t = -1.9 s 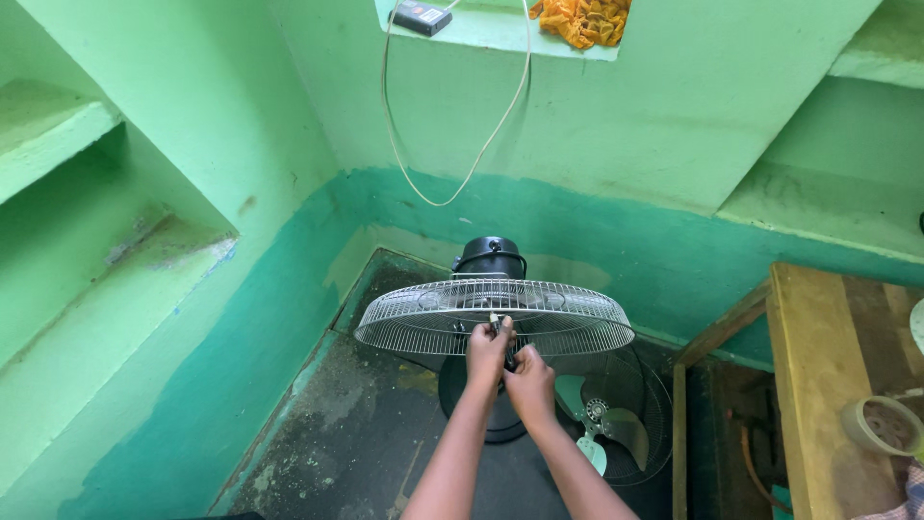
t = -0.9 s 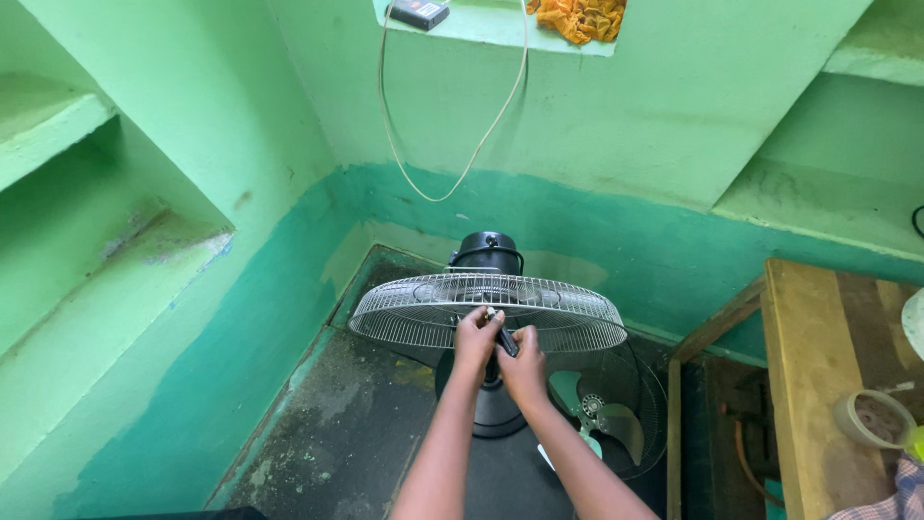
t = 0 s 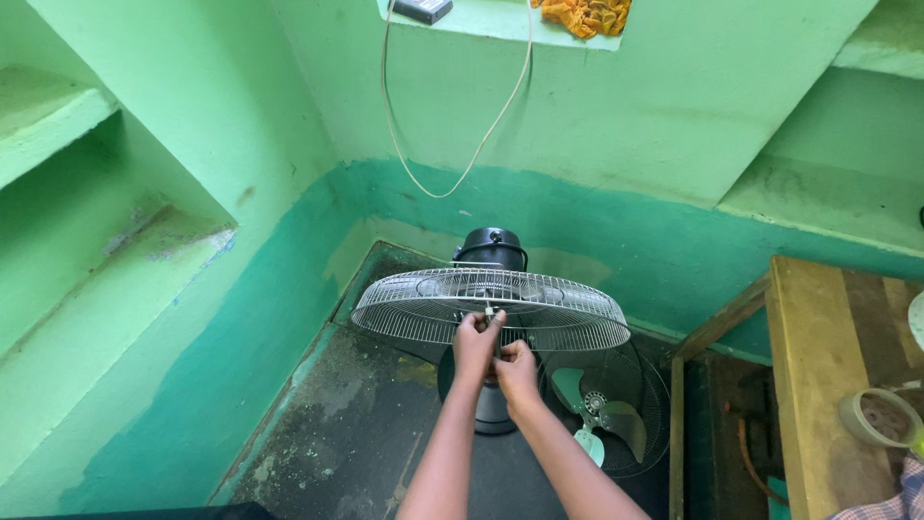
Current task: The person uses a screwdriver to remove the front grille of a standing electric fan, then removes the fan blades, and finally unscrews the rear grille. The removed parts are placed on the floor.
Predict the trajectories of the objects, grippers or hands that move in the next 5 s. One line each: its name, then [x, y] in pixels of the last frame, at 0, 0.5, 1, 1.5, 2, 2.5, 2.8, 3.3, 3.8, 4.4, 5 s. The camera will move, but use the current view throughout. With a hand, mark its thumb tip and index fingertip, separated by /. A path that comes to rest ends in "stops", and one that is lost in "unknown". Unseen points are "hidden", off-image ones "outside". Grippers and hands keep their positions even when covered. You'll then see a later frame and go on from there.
black-handled screwdriver: [495, 337] [490, 335] [486, 340] [485, 340] [486, 339] [500, 337] [490, 334] [490, 336] [495, 333] [544, 329] [523, 354]
left hand: [498, 318]/[488, 322] [478, 316]/[493, 311] [490, 319]/[486, 320] [493, 321]/[483, 321] [497, 320]/[481, 319] [504, 329]/[490, 324] [487, 323]/[492, 311] [482, 316]/[490, 310] [481, 307]/[495, 317] [484, 299]/[479, 299] [484, 300]/[483, 303]
right hand: [487, 353]/[497, 353] [484, 349]/[483, 365] [484, 358]/[476, 359] [485, 358]/[472, 357] [488, 358]/[473, 357] [496, 356]/[505, 348] [493, 355]/[491, 352] [493, 351]/[492, 352] [490, 353]/[495, 349] [554, 339]/[558, 335] [536, 365]/[524, 384]

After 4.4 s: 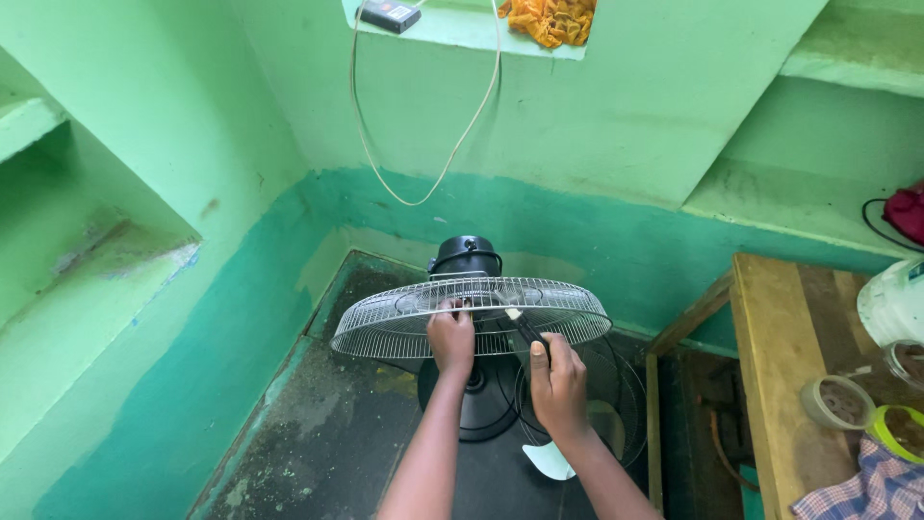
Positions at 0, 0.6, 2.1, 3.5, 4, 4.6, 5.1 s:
black-handled screwdriver: [527, 329] [507, 355] [528, 368] [538, 372] stops
left hand: [466, 302]/[462, 302] [467, 303]/[466, 306] [462, 298]/[473, 293] [462, 297]/[473, 296] [459, 296]/[476, 295] [463, 293]/[475, 291] [482, 303]/[492, 310]
right hand: [536, 339]/[540, 335] [520, 365]/[509, 385] [544, 377]/[530, 400] [556, 380]/[541, 404] stops

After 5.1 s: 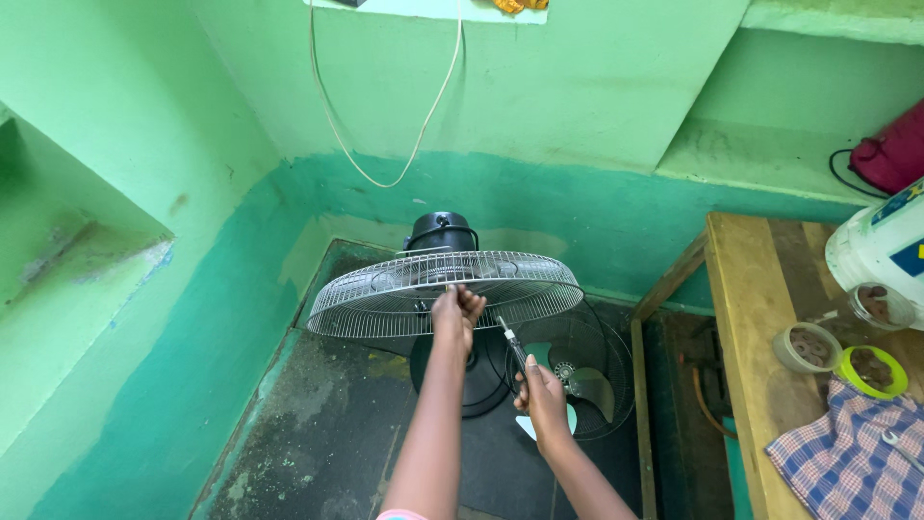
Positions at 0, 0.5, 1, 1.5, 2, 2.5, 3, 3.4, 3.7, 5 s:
black-handled screwdriver: [517, 348] [534, 349] [577, 362] [650, 403] [724, 445] [487, 317] [485, 309] stops
left hand: [454, 286]/[464, 292] [503, 352]/[510, 355] [499, 344]/[499, 326] [425, 298]/[428, 283] [401, 246]/[393, 258] stops
right hand: [531, 358]/[519, 379] [518, 352]/[513, 360] [563, 368]/[564, 381] [865, 436]/[863, 444] [706, 427]/[699, 432] [491, 325]/[483, 332] [491, 312]/[481, 321] stops

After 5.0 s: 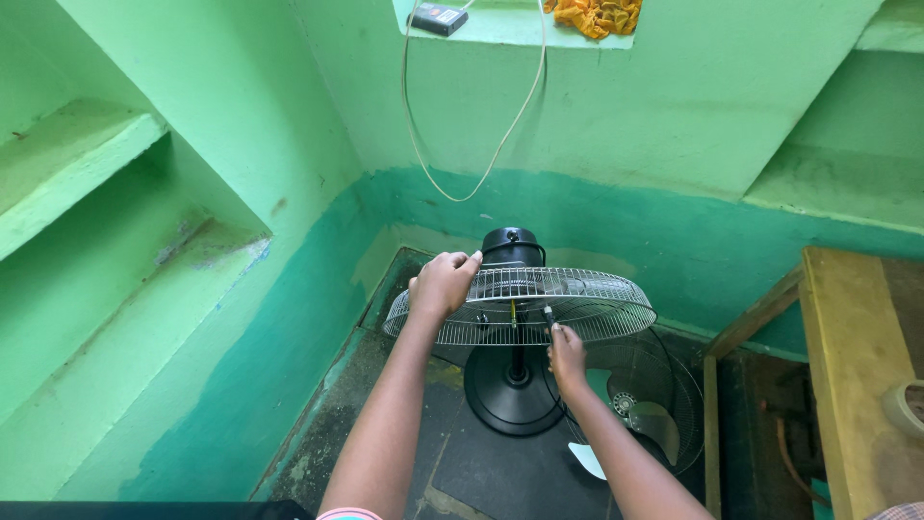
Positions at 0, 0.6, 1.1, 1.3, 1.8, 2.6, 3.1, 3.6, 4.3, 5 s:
black-handled screwdriver: [552, 322] [549, 322] [550, 334] [545, 336] [539, 339] [543, 339] [552, 336] [545, 335] stops
left hand: [476, 255]/[468, 264] [476, 255]/[468, 268] [460, 268]/[448, 265] [510, 337]/[502, 337] [543, 357]/[547, 360] [526, 341]/[544, 350] [529, 330]/[548, 338] [533, 341]/[541, 345] [536, 336]/[545, 343] [553, 342]/[539, 345]
right hand: [557, 327]/[547, 334] [553, 320]/[543, 331] [551, 320]/[539, 332] [539, 325]/[547, 330] [545, 321]/[538, 324] [534, 331]/[542, 325] [538, 325]/[545, 322] [543, 324]/[532, 331] [546, 322]/[535, 325] [549, 317]/[532, 320]

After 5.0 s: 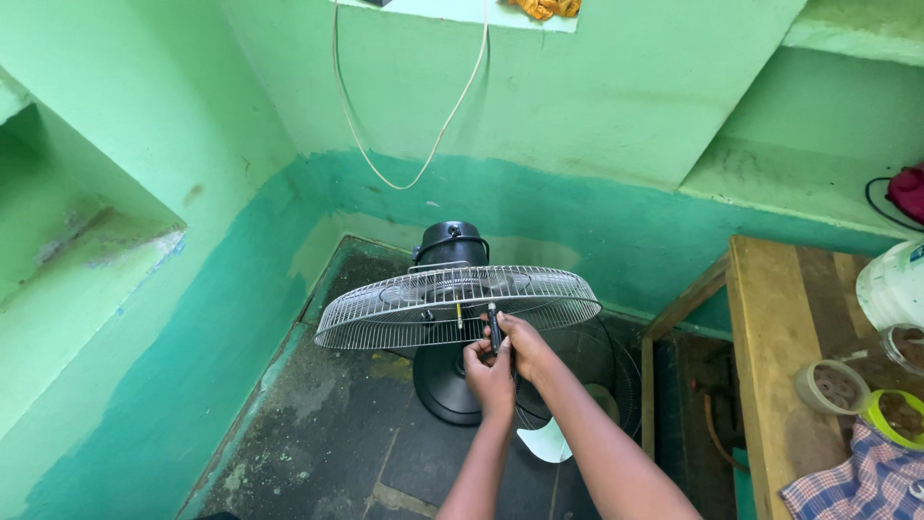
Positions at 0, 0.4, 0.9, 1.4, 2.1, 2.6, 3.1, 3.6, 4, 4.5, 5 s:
left hand: [504, 340]/[491, 344] [478, 347]/[495, 349] [480, 333]/[498, 337] [486, 333]/[510, 342] [483, 323]/[508, 333] [483, 332]/[498, 336] [479, 338]/[499, 342] [502, 337]/[501, 347] [505, 337]/[498, 346] [507, 336]/[496, 346] [485, 334]/[492, 340]
right hand: [500, 313]/[483, 317] [486, 320]/[491, 325] [483, 328]/[491, 328] [490, 326]/[496, 325] [492, 316]/[487, 317] [497, 321]/[490, 310] [488, 323]/[481, 316] [498, 311]/[486, 322] [499, 309]/[486, 323] [498, 307]/[487, 320] [483, 314]/[491, 308]

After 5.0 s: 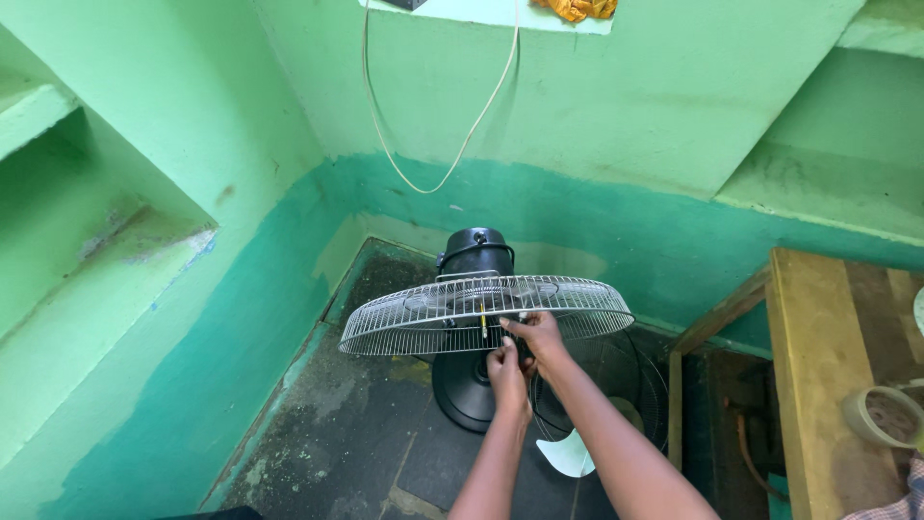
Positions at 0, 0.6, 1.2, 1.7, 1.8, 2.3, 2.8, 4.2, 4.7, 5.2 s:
black-handled screwdriver: [521, 338] [504, 365] [514, 345] [527, 315] [525, 317] [524, 312] [518, 301] [522, 302] [521, 308] [520, 311]
left hand: [507, 341]/[514, 347] [488, 376]/[506, 377] [496, 353]/[497, 347] [501, 302]/[493, 292] [501, 301]/[494, 292] [501, 312]/[496, 306] [496, 316]/[490, 309] [488, 320]/[487, 310] stops
right hand: [506, 320]/[513, 314] [495, 366]/[492, 349] [504, 340]/[502, 331] [517, 313]/[516, 303] [515, 315]/[514, 305] [519, 313]/[514, 300] [516, 304]/[510, 301] [520, 302]/[516, 306] [525, 306]/[509, 304] [526, 306]/[504, 308]

